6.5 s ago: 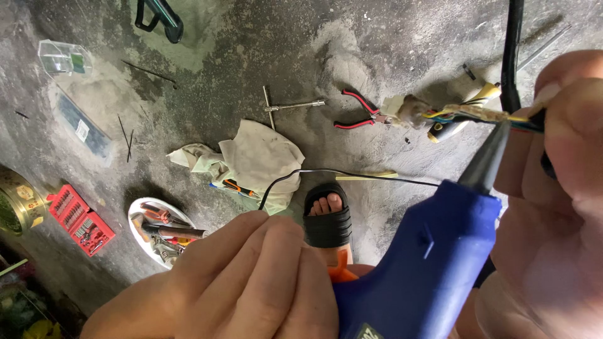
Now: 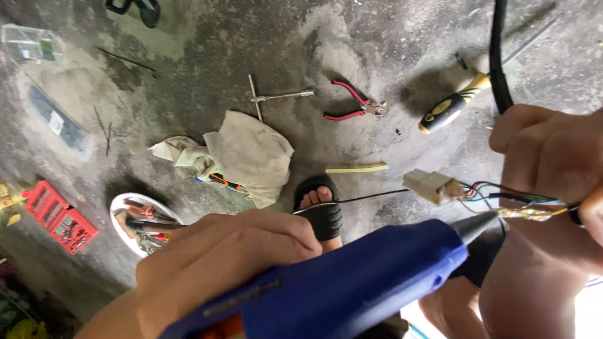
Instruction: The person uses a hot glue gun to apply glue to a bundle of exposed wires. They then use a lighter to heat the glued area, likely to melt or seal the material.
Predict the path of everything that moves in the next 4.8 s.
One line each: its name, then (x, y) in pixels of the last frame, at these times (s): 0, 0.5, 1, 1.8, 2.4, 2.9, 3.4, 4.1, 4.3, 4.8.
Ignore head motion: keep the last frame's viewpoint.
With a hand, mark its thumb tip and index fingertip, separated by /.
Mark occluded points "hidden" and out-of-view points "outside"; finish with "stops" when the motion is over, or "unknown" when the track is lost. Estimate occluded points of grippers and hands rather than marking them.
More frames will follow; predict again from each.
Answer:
blue hot glue gun: (325, 282) (327, 284) (321, 239) (319, 223) (317, 224) (307, 239) (316, 234) (314, 223) (317, 221) (320, 219)
wire bundle with white connector: (528, 207) (522, 225) (531, 230) (530, 227) (532, 223) (531, 224) (527, 218) (513, 222) (508, 225) (495, 229)
left hand: (294, 280)/(297, 249) (320, 306)/(309, 267) (310, 299)/(315, 283) (302, 272)/(310, 264) (306, 272)/(314, 256) (303, 283)/(311, 266) (307, 287)/(309, 271) (299, 271)/(318, 241) (302, 269)/(319, 244) (303, 263)/(320, 243)
right hand: (589, 184)/outside (525, 210)/(576, 216) (519, 226)/(592, 213) (530, 226)/(596, 208) (514, 217)/(600, 207) (506, 220)/(582, 215) (516, 199)/(579, 205) (529, 199)/(575, 209) (533, 205)/(580, 209) (536, 220)/(542, 215)

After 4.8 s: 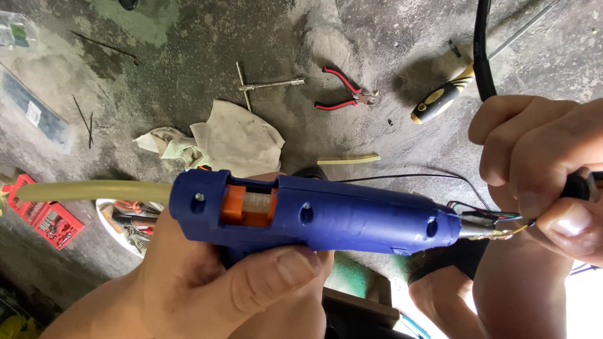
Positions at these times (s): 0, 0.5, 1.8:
blue hot glue gun: (318, 216) (321, 219) (340, 288)
wire bundle with white connector: (501, 225) (500, 222) (504, 189)
left hand: (299, 263)/(317, 242) (305, 272)/(317, 265) (294, 302)/(309, 242)
right hand: (550, 217)/(551, 211) (545, 225)/(556, 220) (547, 169)/(576, 197)

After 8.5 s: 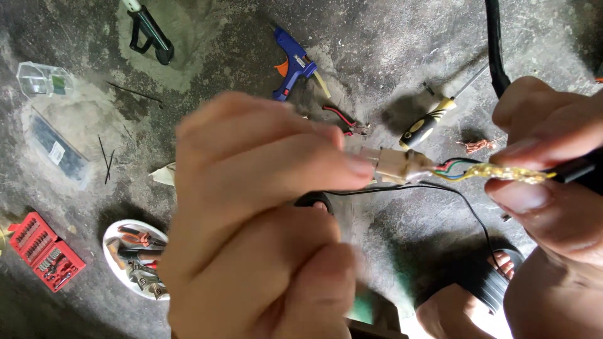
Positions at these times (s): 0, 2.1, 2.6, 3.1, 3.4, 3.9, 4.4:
black and gold lighter: hidden hidden hidden outside outside outside (332, 161)
left hand: (379, 224)/(324, 239) (308, 38)/(314, 26) unknown

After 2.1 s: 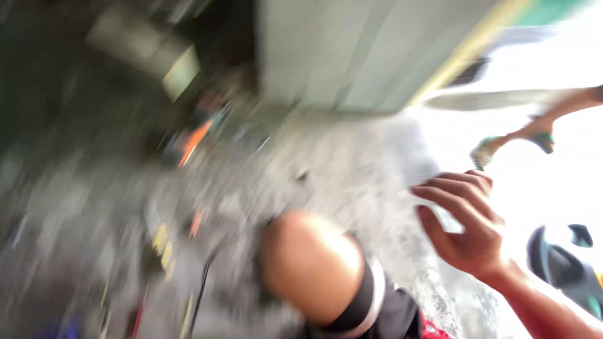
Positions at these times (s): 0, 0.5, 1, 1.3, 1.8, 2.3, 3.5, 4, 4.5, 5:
wire bundle with white connector: hidden hidden (199, 155) (199, 155) (199, 155) (199, 155) outside (125, 288) (175, 248) (195, 234)
black and gold lighter: hidden hidden (328, 102) (328, 102) (305, 152) outside outside outside outside outside
right hand: (424, 201)/(423, 185) (420, 147)/(426, 156) (407, 130)/(419, 110) (381, 148)/(386, 129) (305, 158)/(311, 149) outside outside (117, 273)/(71, 278) (103, 265)/(83, 263) (146, 256)/(116, 256)

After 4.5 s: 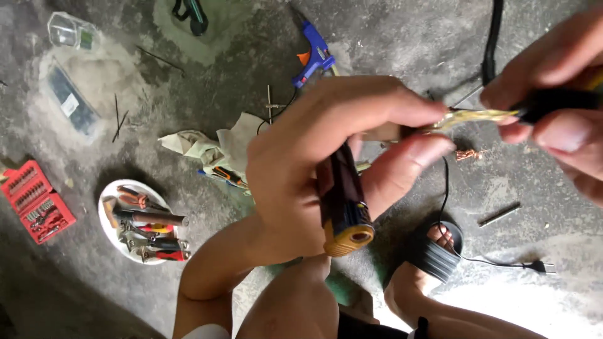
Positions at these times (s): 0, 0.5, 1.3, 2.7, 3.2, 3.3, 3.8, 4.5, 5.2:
wire bundle with white connector: (471, 117) (496, 133) (458, 142) (432, 157) (429, 168) (429, 167) (429, 169) (434, 162) (441, 171)
black and gold lighter: (342, 198) (360, 205) (346, 195) (351, 199) (350, 197) (349, 198) (353, 200) (363, 200) (363, 204)
left hand: (435, 130)/(412, 108) (439, 155)/(406, 110) (432, 164)/(409, 115) (416, 142)/(422, 129) (401, 156)/(420, 142) (398, 155)/(421, 138) (422, 146)/(429, 131) (432, 139)/(431, 119) (423, 153)/(436, 132)
right hand: (543, 114)/(530, 70) (521, 136)/(526, 100) (487, 145)/(501, 114) (464, 164)/(474, 138) (459, 168)/(461, 142) (458, 165)/(462, 139) (455, 166)/(466, 142) (447, 157)/(460, 139) (451, 164)/(462, 143)

